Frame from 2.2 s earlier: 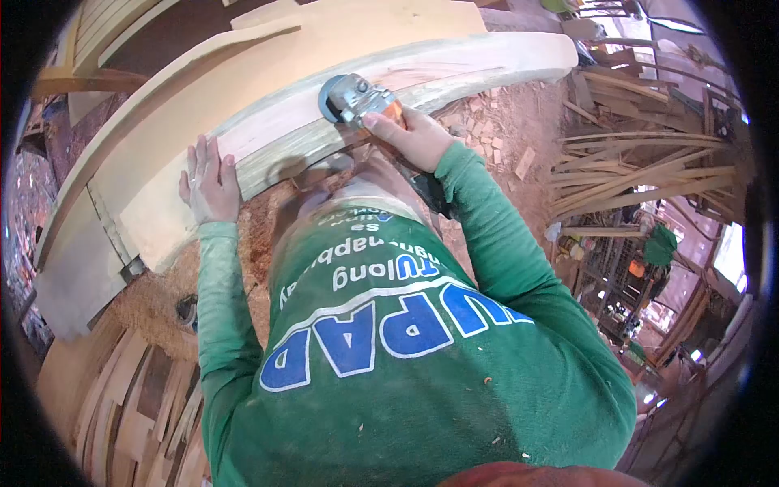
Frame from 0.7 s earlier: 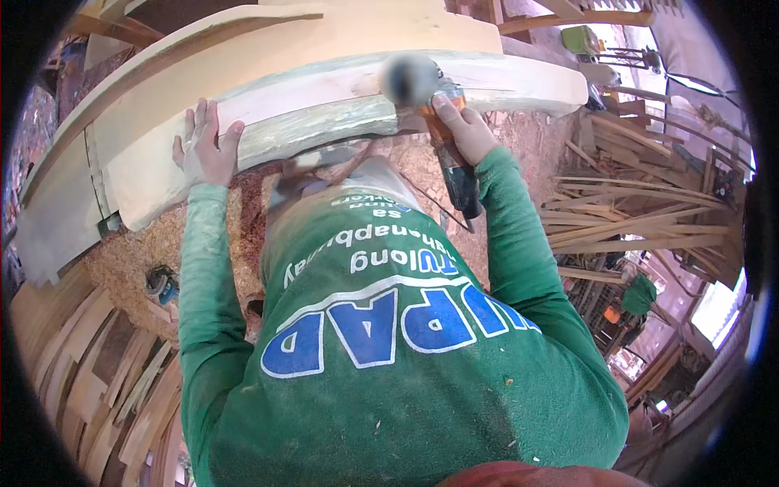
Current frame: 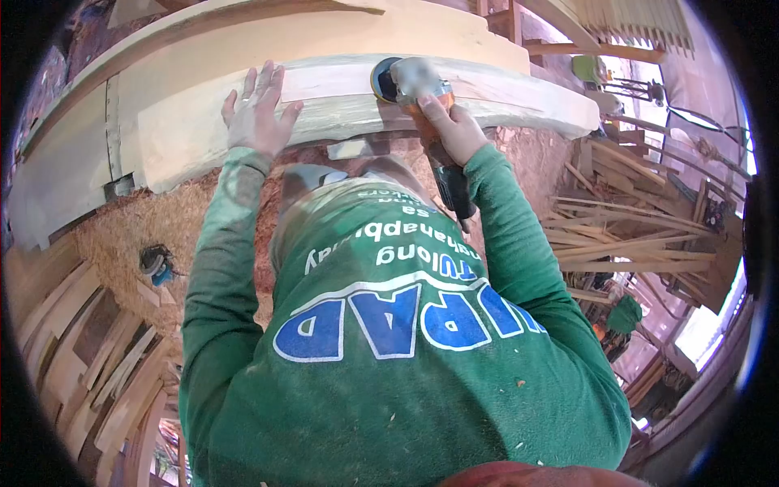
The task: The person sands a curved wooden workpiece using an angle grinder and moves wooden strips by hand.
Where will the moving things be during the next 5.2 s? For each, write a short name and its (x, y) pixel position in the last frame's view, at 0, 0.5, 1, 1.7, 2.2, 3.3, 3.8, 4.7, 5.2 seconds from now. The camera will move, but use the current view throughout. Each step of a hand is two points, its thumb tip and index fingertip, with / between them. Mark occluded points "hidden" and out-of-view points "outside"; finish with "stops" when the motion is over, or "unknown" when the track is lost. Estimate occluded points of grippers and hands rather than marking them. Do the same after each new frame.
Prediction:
orange and black angle grinder with silver head: (435, 106) (364, 100) (455, 110) (356, 88) (481, 105) (503, 108) (394, 95) (451, 103) (397, 97)
left hand: (295, 104)/(278, 69) (238, 103)/(232, 66) (333, 107)/(339, 79) (257, 70)/(247, 59) (393, 82)/(385, 63) (285, 76)/(268, 65) (207, 103)/(194, 95) (298, 95)/(286, 91) (293, 97)/(289, 88)
right hand: (423, 93)/(424, 117) (336, 102)/(347, 106) (441, 105)/(445, 120) (330, 91)/(344, 112) (472, 94)/(462, 109) (498, 106)/(488, 111) (376, 96)/(386, 101) (436, 92)/(437, 102) (376, 98)/(394, 100)

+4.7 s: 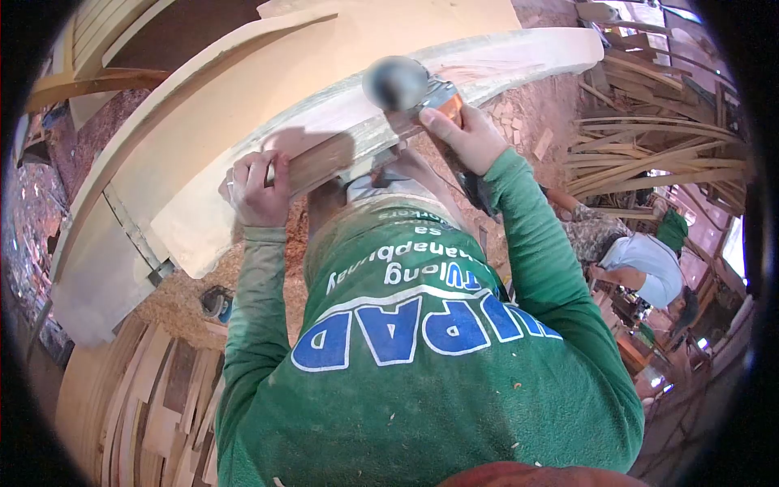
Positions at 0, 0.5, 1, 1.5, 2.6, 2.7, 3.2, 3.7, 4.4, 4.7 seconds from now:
orange and black angle grinder with silver head: (443, 112) (385, 130) (479, 102) (430, 114) (531, 96) (513, 99) (381, 137) (483, 109) (562, 82) (522, 81)
left hand: (287, 156)/(274, 155) (284, 158)/(276, 152) (285, 159)/(275, 151) (287, 157)/(277, 152) (284, 158)/(267, 132) (286, 160)/(266, 134) (272, 162)/(260, 142) (374, 136)/(366, 110) (484, 106)/(483, 75) (372, 128)/(355, 99)
right hand: (423, 114)/(429, 109) (364, 149)/(383, 128) (462, 107)/(462, 109) (413, 126)/(413, 117) (523, 94)/(518, 100) (505, 100)/(494, 98) (364, 165)/(374, 155) (472, 121)/(466, 113) (563, 75)/(549, 87) (517, 80)/(509, 83)

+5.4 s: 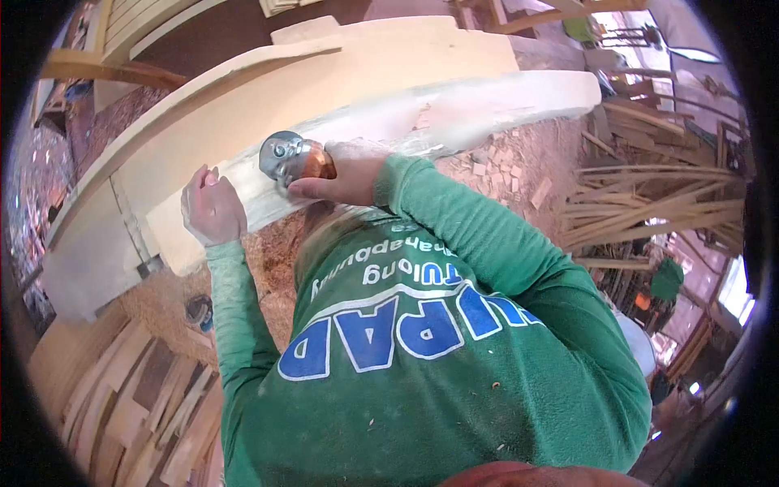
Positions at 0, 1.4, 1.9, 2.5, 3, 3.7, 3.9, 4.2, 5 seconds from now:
orange and black angle grinder with silver head: (316, 164) (540, 125) (416, 148) (312, 172) (460, 131) (544, 119) (550, 124) (518, 131) (530, 133)
left hand: (220, 177)/(206, 167) (414, 123)/(410, 99) (219, 210)/(194, 200) (206, 215)/(195, 201) (347, 154)/(340, 139) (431, 106)/(418, 93) (427, 95)/(419, 91) (423, 92)/(416, 92) (373, 89)/(371, 81)
right hand: (294, 194)/(315, 181) (543, 114)/(527, 125) (403, 151)/(404, 145) (295, 191)/(322, 170) (449, 136)/(447, 131) (544, 112)/(535, 124) (549, 117)/(532, 124) (520, 128)/(507, 136) (528, 120)/(516, 130)

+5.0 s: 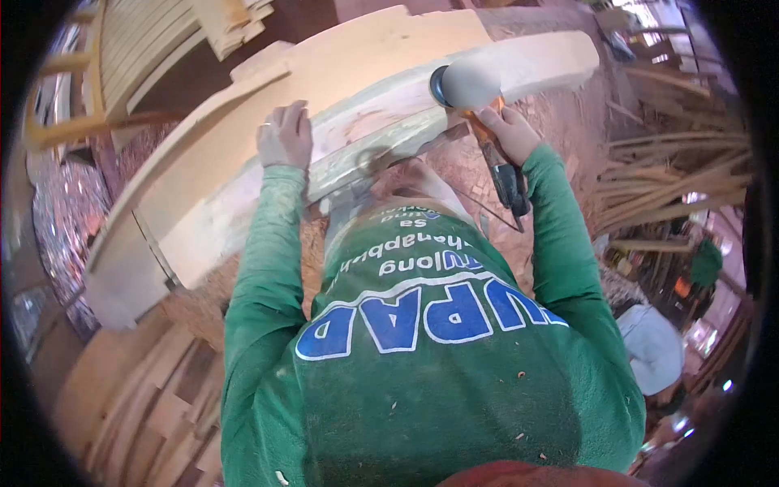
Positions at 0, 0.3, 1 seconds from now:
orange and black angle grinder with silver head: (486, 119) (401, 148) (281, 192)
left hand: (304, 114)/(303, 106) (204, 187)/(198, 179) (207, 215)/(197, 207)
right hand: (474, 106)/(474, 118) (381, 156)/(398, 147) (258, 214)/(296, 199)

